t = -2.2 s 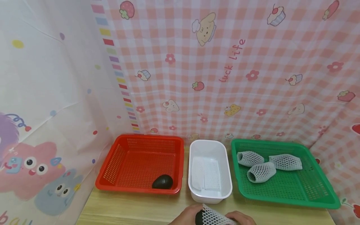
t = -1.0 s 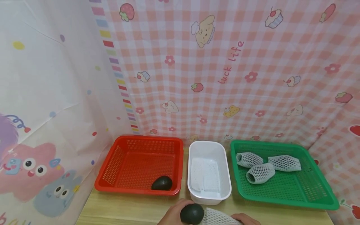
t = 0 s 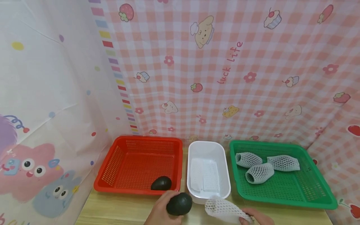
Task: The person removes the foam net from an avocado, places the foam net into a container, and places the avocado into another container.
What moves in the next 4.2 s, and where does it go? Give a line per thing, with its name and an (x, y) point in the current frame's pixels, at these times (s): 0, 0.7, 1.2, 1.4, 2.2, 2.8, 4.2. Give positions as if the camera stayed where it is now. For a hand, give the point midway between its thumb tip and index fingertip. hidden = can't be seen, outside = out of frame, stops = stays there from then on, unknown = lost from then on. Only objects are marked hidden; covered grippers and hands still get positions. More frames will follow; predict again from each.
dark green avocado: (179, 204) (165, 187) (159, 179) (157, 176) (149, 170) (147, 171) (147, 175)
white foam net: (226, 210) (228, 192) (224, 179) (223, 174) (218, 165) (218, 162) (214, 180)
left hand: (182, 201) (168, 184) (163, 176) (160, 173) (152, 168) (150, 169) (148, 172)
right hand: (235, 209) (235, 194) (231, 182) (229, 176) (223, 169) (222, 165) (235, 159)

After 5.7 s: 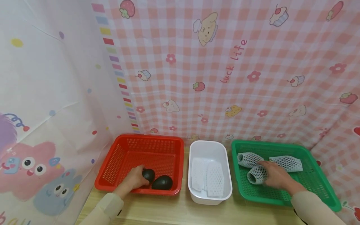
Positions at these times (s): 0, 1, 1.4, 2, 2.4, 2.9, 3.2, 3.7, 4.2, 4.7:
dark green avocado: (260, 174) (260, 177) (261, 175) (265, 170) (269, 170) (268, 174) (267, 177) (261, 185) (253, 193) (245, 201)
white foam net: (258, 174) (257, 177) (259, 175) (263, 170) (266, 169) (266, 173) (264, 176) (258, 184) (251, 193) (243, 200)
left hand: (148, 173) (148, 173) (149, 171) (147, 168) (148, 165) (153, 164) (156, 167) (163, 173) (169, 180) (177, 188)
right hand: (256, 170) (255, 174) (257, 172) (258, 168) (261, 167) (260, 171) (258, 174) (252, 180) (245, 189) (237, 196)

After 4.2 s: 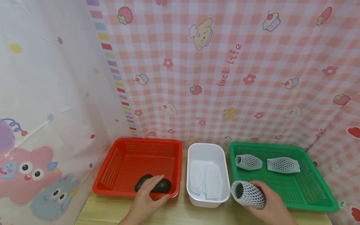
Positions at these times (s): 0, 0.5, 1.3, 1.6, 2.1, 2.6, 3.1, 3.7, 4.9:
dark green avocado: (250, 194) (243, 202) (234, 213) (230, 217) (224, 219) (218, 220) (214, 220) (212, 220) (208, 221)
white foam net: (248, 194) (241, 201) (232, 212) (228, 216) (223, 218) (217, 219) stops
left hand: (168, 183) (175, 191) (186, 202) (190, 207) (193, 211) (196, 217) (201, 218) (203, 218) (208, 219)
right hand: (243, 190) (235, 198) (229, 207) (225, 211) (220, 213) (214, 216) (211, 217) (214, 216) (215, 219)

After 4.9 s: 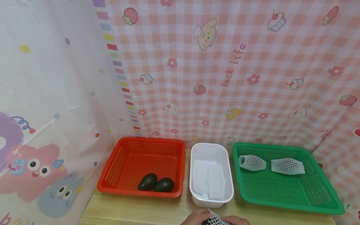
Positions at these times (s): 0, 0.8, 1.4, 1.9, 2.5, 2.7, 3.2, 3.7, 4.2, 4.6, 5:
dark green avocado: (211, 221) (207, 221) (202, 219) (197, 219) (186, 214) (182, 210) (172, 202) (161, 190) (151, 182) (144, 177) (139, 172)
white foam net: (217, 219) (217, 220) (221, 220) (223, 221) (224, 221) (224, 221) (228, 216) (230, 206) (228, 190) (224, 180) (220, 174)
left hand: (211, 219) (210, 218) (204, 215) (199, 214) (189, 209) (184, 206) (173, 198) (162, 189) (154, 180) (147, 174) (143, 169)
right hand: (217, 219) (218, 219) (224, 218) (227, 219) (229, 218) (229, 218) (229, 211) (230, 202) (229, 189) (226, 181) (222, 175)

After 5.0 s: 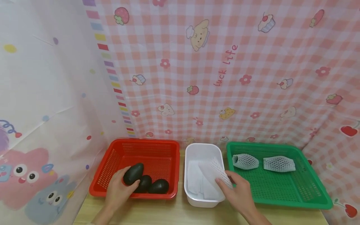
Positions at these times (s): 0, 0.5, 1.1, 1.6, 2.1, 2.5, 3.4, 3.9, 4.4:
white foam net: (215, 174) (211, 168) (209, 165) (205, 169) (204, 181) stops
left hand: (137, 171) (134, 171) (133, 170) (133, 171) (132, 172) (133, 171) (129, 174) stops
right hand: (216, 174) (212, 169) (210, 165) (208, 164) (212, 164) (224, 159) (239, 153) (241, 156) (240, 158)

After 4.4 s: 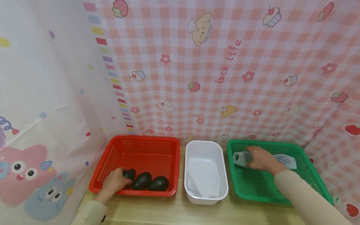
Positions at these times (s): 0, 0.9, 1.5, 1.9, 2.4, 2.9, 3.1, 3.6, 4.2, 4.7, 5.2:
dark green avocado: (128, 175) (129, 175) (129, 175) (127, 175) (120, 171) (118, 170) (117, 175) stops
avocado in white foam net: (244, 159) (242, 160) (241, 161) (244, 157) (248, 154) (256, 152) (258, 153) (254, 162) (246, 175) (238, 190) (227, 205)
left hand: (130, 172) (129, 173) (130, 173) (128, 172) (125, 168) (126, 162) (128, 161) (139, 162) (160, 170) (174, 180) (182, 191)
right hand: (241, 156) (241, 160) (241, 159) (244, 156) (246, 153) (253, 152) (255, 152) (250, 159) (241, 170) (232, 184) (222, 199)

